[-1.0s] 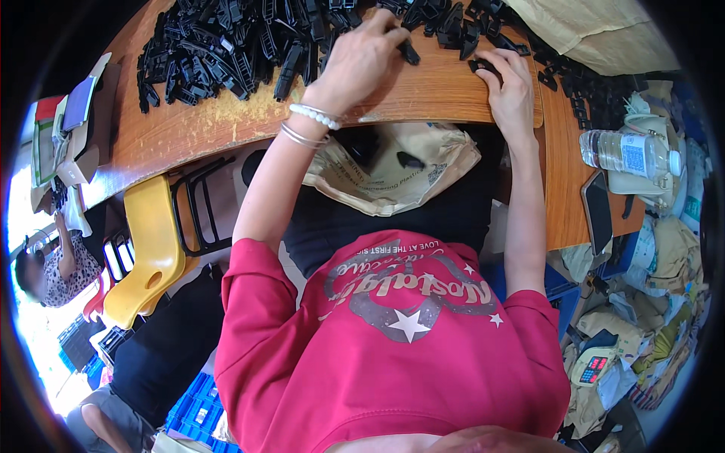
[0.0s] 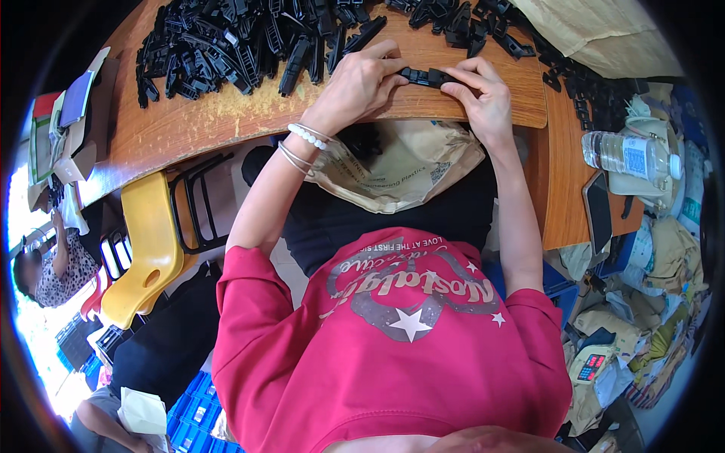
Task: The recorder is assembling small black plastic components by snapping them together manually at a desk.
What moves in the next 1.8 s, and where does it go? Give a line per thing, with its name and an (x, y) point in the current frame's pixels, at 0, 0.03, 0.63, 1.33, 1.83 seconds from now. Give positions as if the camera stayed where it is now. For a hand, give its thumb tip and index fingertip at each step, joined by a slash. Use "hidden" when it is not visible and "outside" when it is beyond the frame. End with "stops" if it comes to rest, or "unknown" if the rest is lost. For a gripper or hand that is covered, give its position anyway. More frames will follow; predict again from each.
long black plastic clip piece: (365, 34) (365, 34) (375, 35) (412, 74) (410, 80)
short black plastic clip piece: (457, 31) (457, 31) (460, 35) (439, 80) (429, 86)
left hand: (401, 80)/(405, 65) (403, 81)/(406, 65) (371, 56)/(361, 51) (401, 77)/(404, 62) (411, 88)/(406, 71)
right hand: (442, 88)/(444, 70) (440, 87)/(441, 70) (458, 51)/(456, 40) (441, 91)/(445, 75) (438, 92)/(436, 80)

